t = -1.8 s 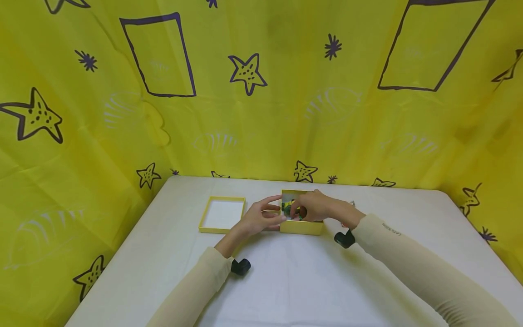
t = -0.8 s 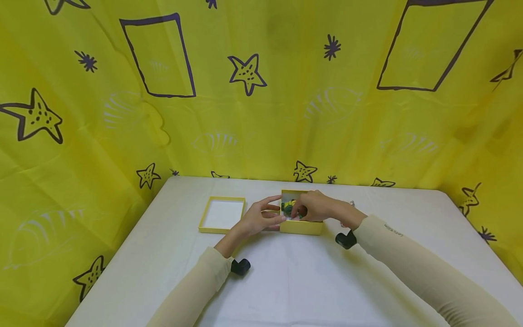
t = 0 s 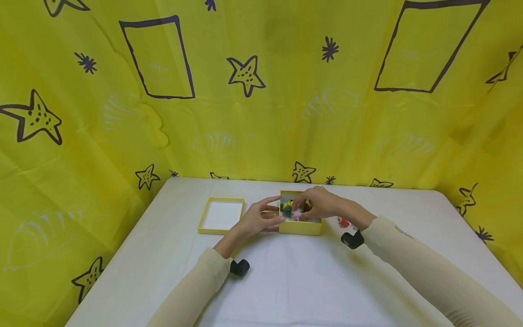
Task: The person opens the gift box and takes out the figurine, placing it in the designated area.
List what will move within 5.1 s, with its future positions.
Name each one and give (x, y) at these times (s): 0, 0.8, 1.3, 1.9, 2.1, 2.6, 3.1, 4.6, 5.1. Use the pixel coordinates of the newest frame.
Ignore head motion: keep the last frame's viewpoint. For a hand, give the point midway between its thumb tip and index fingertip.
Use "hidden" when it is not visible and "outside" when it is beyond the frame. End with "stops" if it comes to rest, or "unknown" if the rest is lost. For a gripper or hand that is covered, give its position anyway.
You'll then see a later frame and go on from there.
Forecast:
pink figurine: (297, 213) (299, 209) (301, 204) (309, 201) (316, 200) (326, 199) (332, 204) (330, 220) (330, 219)
right hand: (300, 217) (301, 210) (304, 205) (314, 204) (320, 204) (329, 202) (335, 208) (334, 221) (335, 221)

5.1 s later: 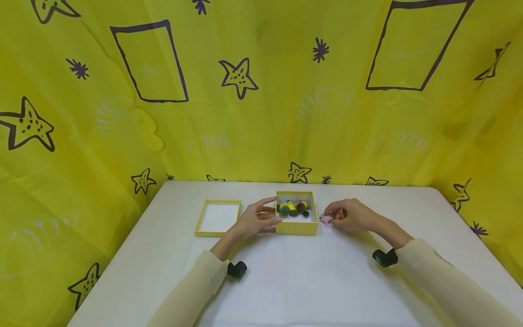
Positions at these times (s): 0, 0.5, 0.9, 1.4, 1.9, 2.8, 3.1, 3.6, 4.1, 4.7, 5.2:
right hand: (331, 221) (335, 215) (335, 215) (334, 213) (330, 207) (309, 198) (306, 200) (301, 209) (300, 210) (303, 214) (302, 215)

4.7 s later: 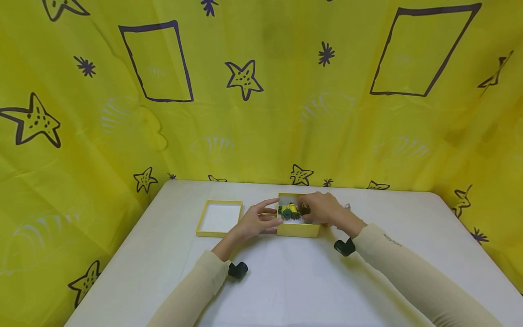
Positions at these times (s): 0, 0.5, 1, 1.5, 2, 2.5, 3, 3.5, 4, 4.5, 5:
yellow and brown figurine: (304, 210) (304, 209) (304, 210) (304, 208) (303, 200) (306, 199) (318, 203) (339, 211) (355, 220) (362, 231) (365, 240)
right hand: (305, 216) (304, 217) (304, 217) (304, 213) (303, 206) (305, 204) (319, 207) (338, 217) (354, 224) (362, 235) (364, 244)

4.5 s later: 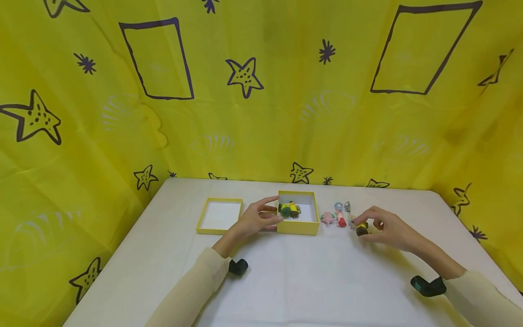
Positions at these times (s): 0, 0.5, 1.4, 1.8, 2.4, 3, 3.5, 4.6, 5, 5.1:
yellow and brown figurine: (362, 229) (365, 238) (364, 240) (364, 241) (364, 241) (364, 241) (364, 241) (364, 241) hidden hidden
right hand: (362, 233) (364, 242) (363, 245) (364, 245) (365, 235) (358, 220) (345, 210) (314, 199) (305, 203) (303, 204)

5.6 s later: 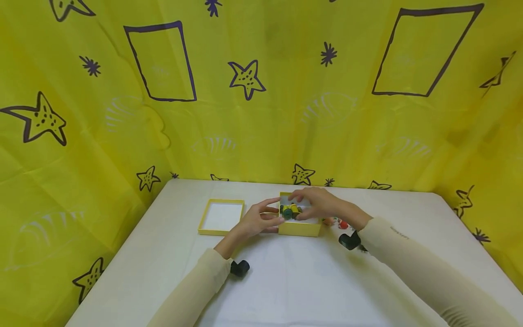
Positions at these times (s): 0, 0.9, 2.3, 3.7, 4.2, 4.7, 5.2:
yellow and dark green figurine: (295, 212) (296, 211) (297, 211) (304, 196) (322, 201) (338, 212) (348, 225)
right hand: (297, 211) (296, 213) (298, 215) (307, 200) (325, 205) (341, 216) (351, 228)

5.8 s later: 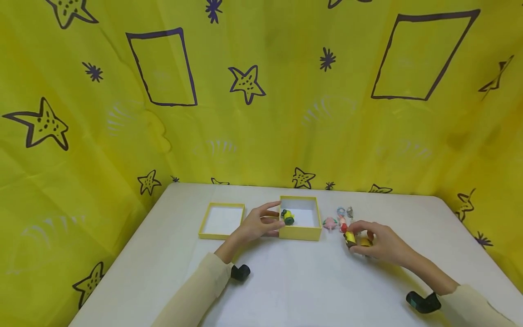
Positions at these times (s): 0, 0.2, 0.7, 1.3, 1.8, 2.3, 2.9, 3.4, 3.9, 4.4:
right hand: (353, 242) (353, 244) (353, 247) (353, 247) (354, 245) (352, 230) (333, 209) (314, 199) (297, 205) (291, 213)

